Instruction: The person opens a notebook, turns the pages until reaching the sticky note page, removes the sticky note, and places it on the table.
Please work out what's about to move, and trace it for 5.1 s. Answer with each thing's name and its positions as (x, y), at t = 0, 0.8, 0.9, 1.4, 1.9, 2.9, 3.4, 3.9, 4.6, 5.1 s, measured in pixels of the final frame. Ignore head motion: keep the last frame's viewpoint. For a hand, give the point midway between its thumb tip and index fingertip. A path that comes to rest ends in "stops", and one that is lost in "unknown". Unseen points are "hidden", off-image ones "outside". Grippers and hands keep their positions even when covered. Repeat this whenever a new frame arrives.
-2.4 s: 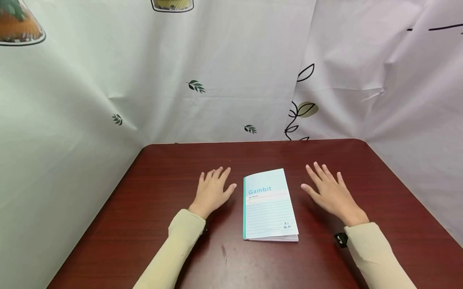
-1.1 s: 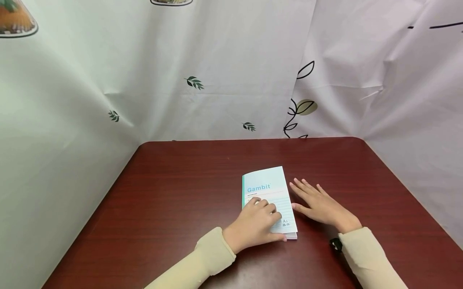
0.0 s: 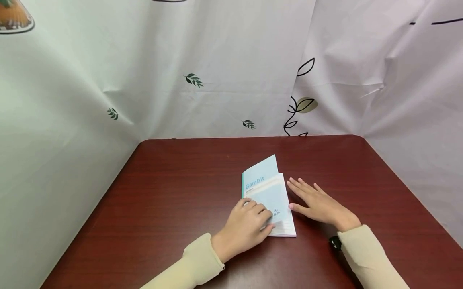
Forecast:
light blue lined notebook: (266, 201) (265, 201) (263, 201) (255, 202) (246, 202) (242, 203) (241, 203) (241, 203) (247, 203) (249, 203)
left hand: (270, 223) (250, 203) (245, 201) (224, 188) (206, 177) (197, 187) (198, 188) (205, 192) (234, 215) (262, 228)
right hand: (287, 196) (278, 207) (278, 209) (278, 216) (280, 219) (279, 220) (278, 216) (277, 214) (279, 212) unknown

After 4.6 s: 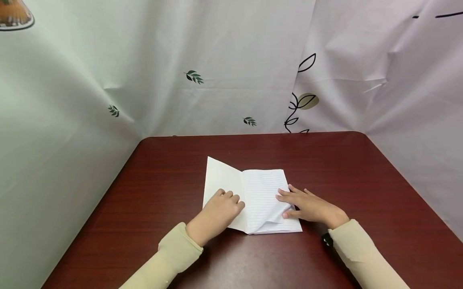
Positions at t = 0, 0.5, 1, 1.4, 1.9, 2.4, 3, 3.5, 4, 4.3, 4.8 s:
left hand: (233, 212) (262, 224) (263, 221) (258, 218) (254, 217) (239, 208) (217, 197) (202, 197) (197, 198) stops

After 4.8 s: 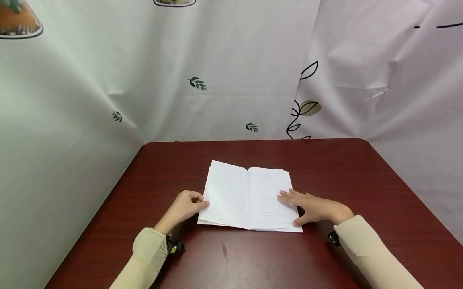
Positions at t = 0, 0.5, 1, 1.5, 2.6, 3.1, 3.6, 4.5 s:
left hand: (201, 207) (199, 210) (199, 211) (194, 203) (267, 219) (271, 225) (269, 224) (266, 220)

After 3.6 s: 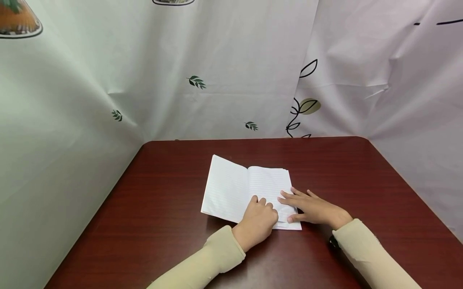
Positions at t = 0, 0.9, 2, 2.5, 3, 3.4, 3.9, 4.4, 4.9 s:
left hand: (268, 222) (265, 218) (243, 200) (222, 191) (212, 190) (206, 193) (202, 198) stops

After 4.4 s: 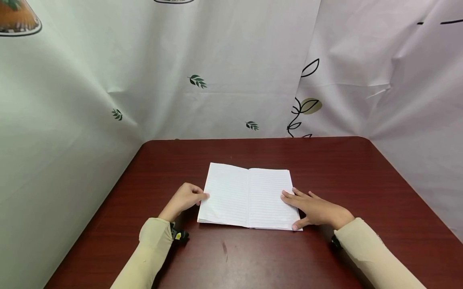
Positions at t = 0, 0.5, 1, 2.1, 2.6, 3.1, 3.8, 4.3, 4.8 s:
left hand: (201, 200) (201, 201) (201, 201) (197, 195) (217, 194) (254, 209) (271, 225) stops

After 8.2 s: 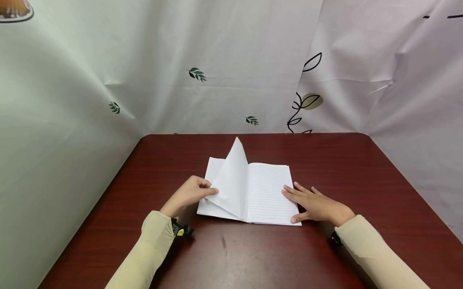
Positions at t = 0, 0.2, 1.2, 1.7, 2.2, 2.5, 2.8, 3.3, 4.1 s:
left hand: (208, 196) (203, 199) (195, 211) (194, 212) (194, 212) (195, 212) (195, 213) (196, 207) (216, 191)

